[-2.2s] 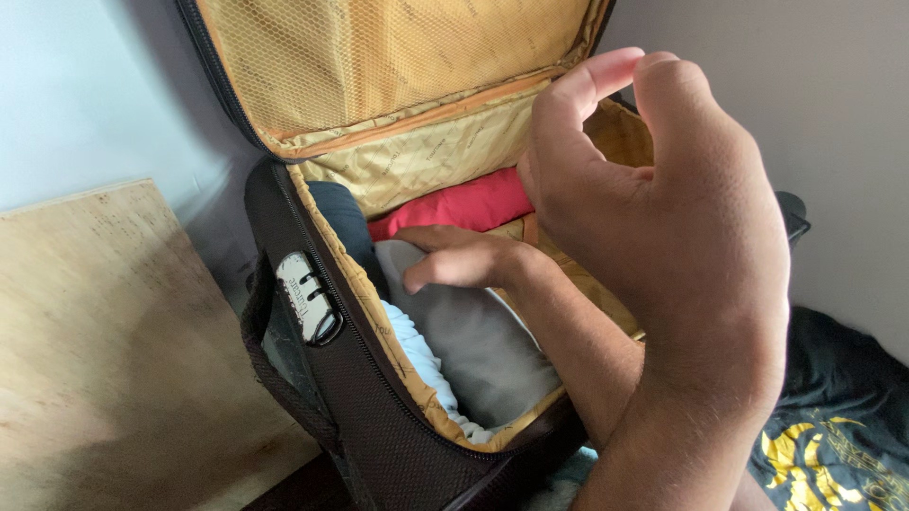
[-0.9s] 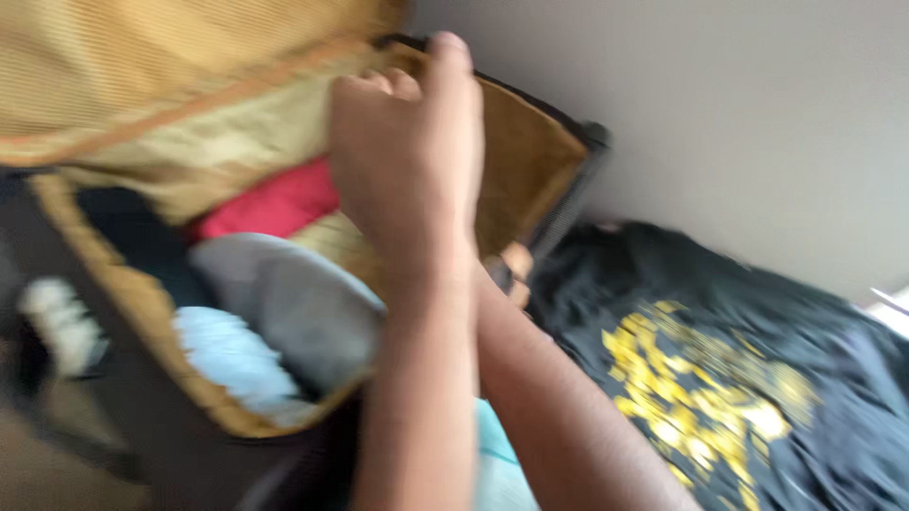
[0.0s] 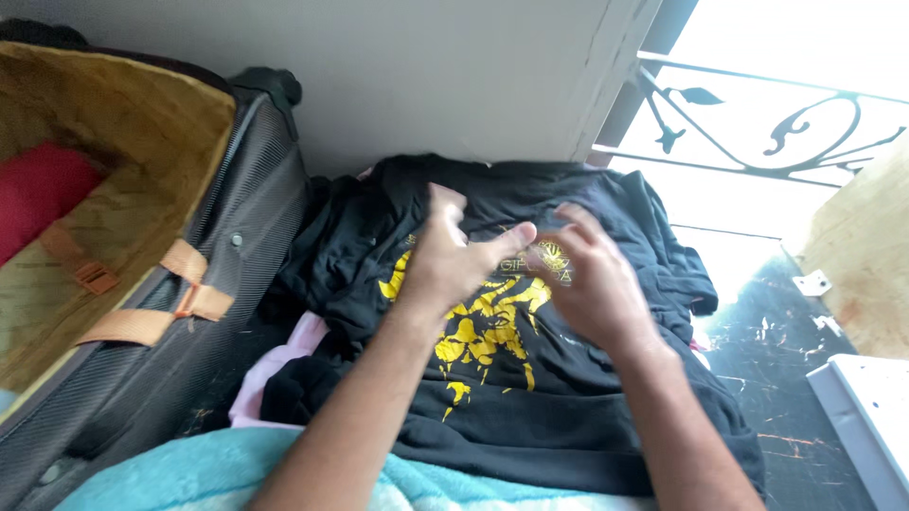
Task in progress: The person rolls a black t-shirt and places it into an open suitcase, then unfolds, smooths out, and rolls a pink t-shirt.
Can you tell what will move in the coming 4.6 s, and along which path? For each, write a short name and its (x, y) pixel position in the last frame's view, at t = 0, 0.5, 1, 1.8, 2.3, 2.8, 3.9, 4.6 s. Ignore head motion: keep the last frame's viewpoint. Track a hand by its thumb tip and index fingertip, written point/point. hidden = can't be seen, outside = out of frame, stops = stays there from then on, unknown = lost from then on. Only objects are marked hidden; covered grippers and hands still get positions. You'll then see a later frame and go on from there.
black t-shirt with yellow print: (504, 326) (504, 326) (513, 298) (519, 299) (519, 298) (499, 304) (523, 311) (525, 310)
left hand: (516, 215)/(500, 233) (471, 227)/(421, 203) (487, 238)/(452, 219) (506, 278)/(478, 262) (508, 223)/(505, 239) (485, 232)/(479, 242) (528, 276)/(510, 287) (519, 276)/(505, 285)
right hand: (531, 269)/(538, 243) (632, 239)/(684, 242) (644, 248)/(680, 268) (562, 286)/(564, 267) (554, 304)/(546, 284) (574, 331)/(566, 297) (609, 277)/(614, 267) (619, 275)/(637, 275)

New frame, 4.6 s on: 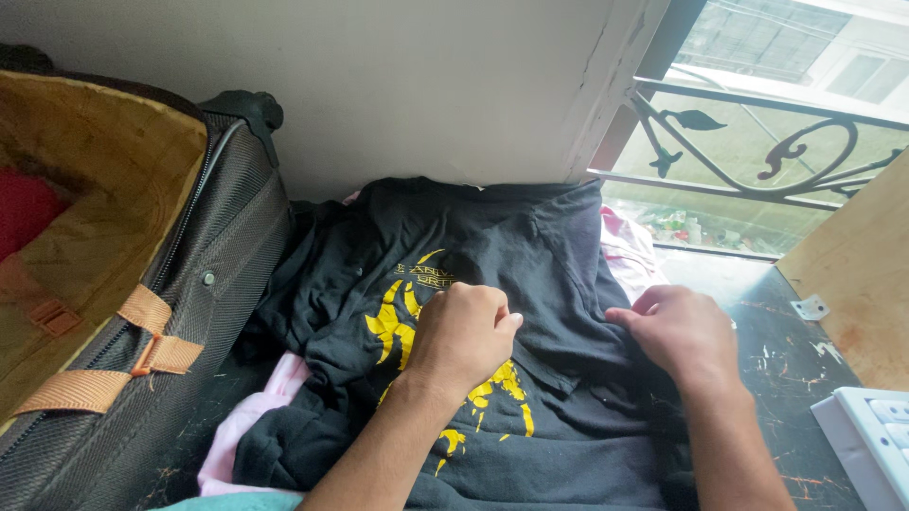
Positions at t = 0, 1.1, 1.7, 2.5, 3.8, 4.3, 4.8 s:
black t-shirt with yellow print: (523, 355) (520, 360) (519, 361) (474, 350) (483, 374) (472, 342) (499, 351)
left hand: (516, 317)/(501, 326) (514, 320)/(499, 328) (514, 322)/(499, 329) (324, 275)/(297, 259) (400, 219)/(391, 202) (430, 247)/(425, 247) (471, 377)/(460, 346)
right hand: (622, 311)/(641, 310) (678, 314)/(680, 306) (714, 229)/(670, 230) (553, 285)/(572, 243) (442, 301)/(444, 259) (507, 248)/(507, 253) (548, 260)/(559, 240)

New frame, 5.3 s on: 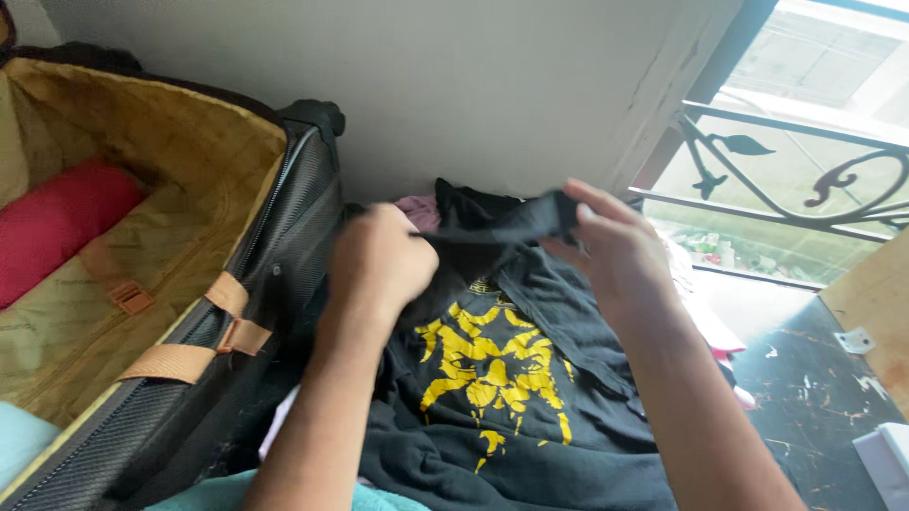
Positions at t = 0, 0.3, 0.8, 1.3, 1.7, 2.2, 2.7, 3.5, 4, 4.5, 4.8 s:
black t-shirt with yellow print: (504, 348) (474, 328) (478, 330) (526, 351) (538, 356) (546, 350) (545, 353) (552, 355) (554, 363) (561, 349) (556, 348)
left hand: (410, 242)/(404, 238) (303, 163)/(288, 156) (428, 204)/(421, 190) (434, 330)/(403, 299) (401, 379)/(375, 355) (471, 252)/(443, 237) (459, 230)/(445, 213) (460, 210)/(457, 197) (458, 240)/(464, 223) (455, 188)/(460, 181) (450, 186)/(443, 186)
right hand: (579, 211)/(562, 186) (451, 53)/(412, 59) (495, 109)/(474, 107) (609, 284)/(621, 274) (625, 299)/(640, 294) (634, 259)/(639, 241) (655, 243)/(648, 228) (668, 230)/(676, 200) (642, 254)/(638, 240) (738, 212)/(728, 202) (701, 207)/(701, 199)

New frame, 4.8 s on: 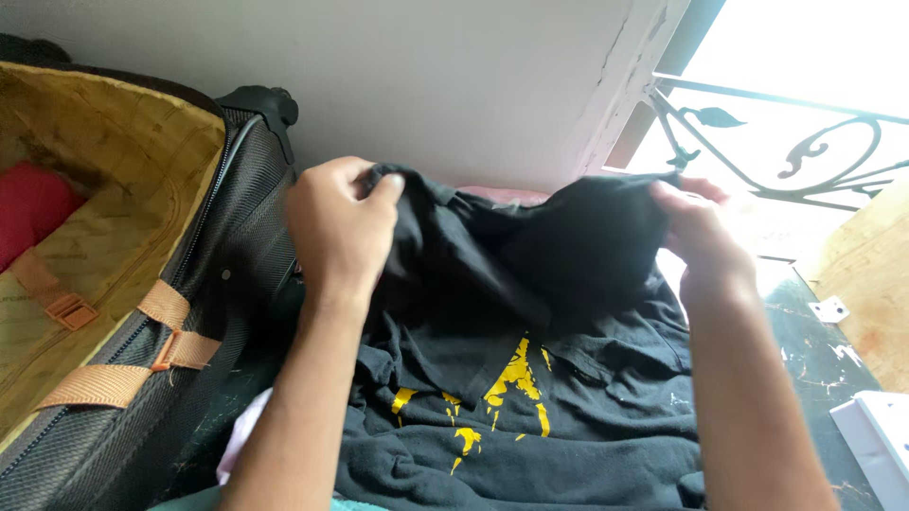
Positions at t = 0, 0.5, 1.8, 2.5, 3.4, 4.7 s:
black t-shirt with yellow print: (518, 341) (512, 360) (517, 345) (525, 342) (536, 107) (491, 351)
left hand: (396, 177)/(390, 178) (522, 156)/(509, 209) (438, 182)/(444, 177) (473, 219)/(479, 188) outside (496, 73)/(513, 103)
right hand: (659, 186)/(660, 178) (507, 199)/(510, 191) (591, 186)/(601, 157) (601, 191)/(584, 178) outside (699, 86)/(659, 86)

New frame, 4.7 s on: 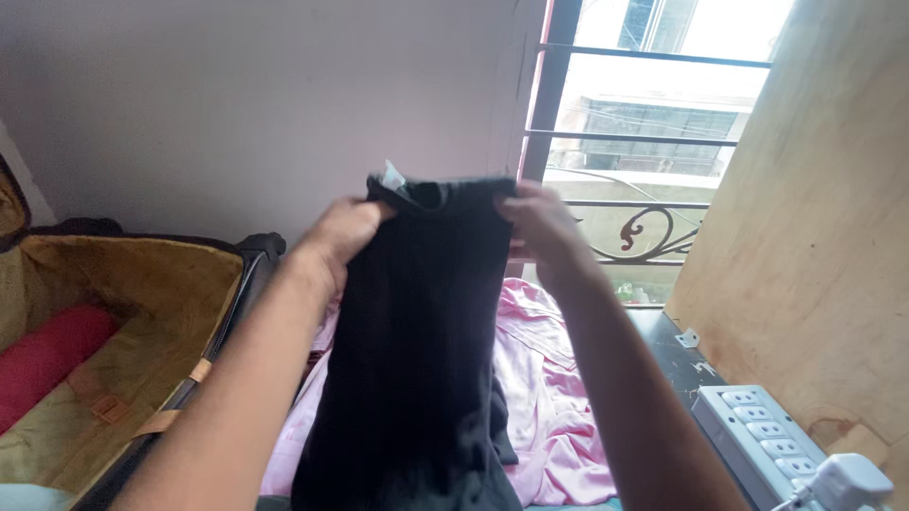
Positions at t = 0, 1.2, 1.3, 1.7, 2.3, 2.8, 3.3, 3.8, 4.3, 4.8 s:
black t-shirt with yellow print: (419, 355) (427, 341) (424, 338) (430, 349) (433, 362) (446, 326) (441, 364) (438, 356) (436, 316) (445, 341)
left hand: (399, 203)/(413, 214) (405, 278)/(407, 261) (403, 272)/(410, 262) (396, 272)/(411, 257) (414, 272)/(411, 267) (416, 243)/(422, 238) (399, 271)/(412, 255) (412, 263)/(410, 250) (414, 232)/(411, 230) (415, 246)/(421, 249)
right hand: (502, 197)/(488, 198) (488, 275)/(484, 248) (490, 270)/(481, 251) (497, 270)/(490, 249) (486, 272)/(482, 252) (506, 235)/(500, 229) (490, 265)/(484, 255) (492, 266)/(487, 249) (509, 242)/(508, 227) (507, 256)/(498, 250)

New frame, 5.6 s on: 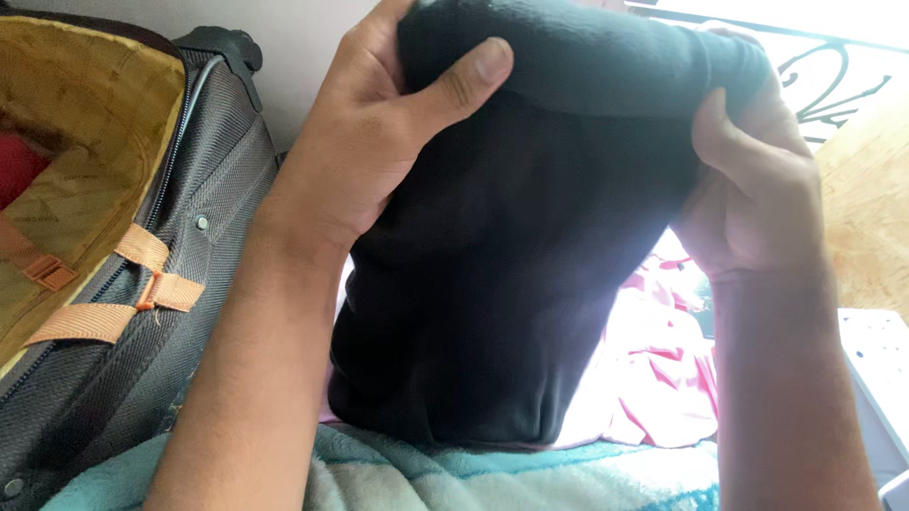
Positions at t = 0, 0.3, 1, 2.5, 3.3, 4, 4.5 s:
black t-shirt with yellow print: (511, 199) (510, 254) (518, 248) (521, 222) (525, 216) (531, 211) (526, 195)
left hand: (494, 74)/(499, 29) (481, 121)/(486, 80) (485, 141)/(485, 128) (488, 130)/(483, 78) (496, 88)/(496, 92) (522, 123)/(510, 81) (506, 73)/(515, 83)
right hand: (699, 104)/(681, 49) (616, 149)/(623, 106) (640, 144)/(617, 129) (644, 126)/(615, 111) (628, 138)/(642, 83) (692, 81)/(599, 82) (640, 142)/(652, 67)

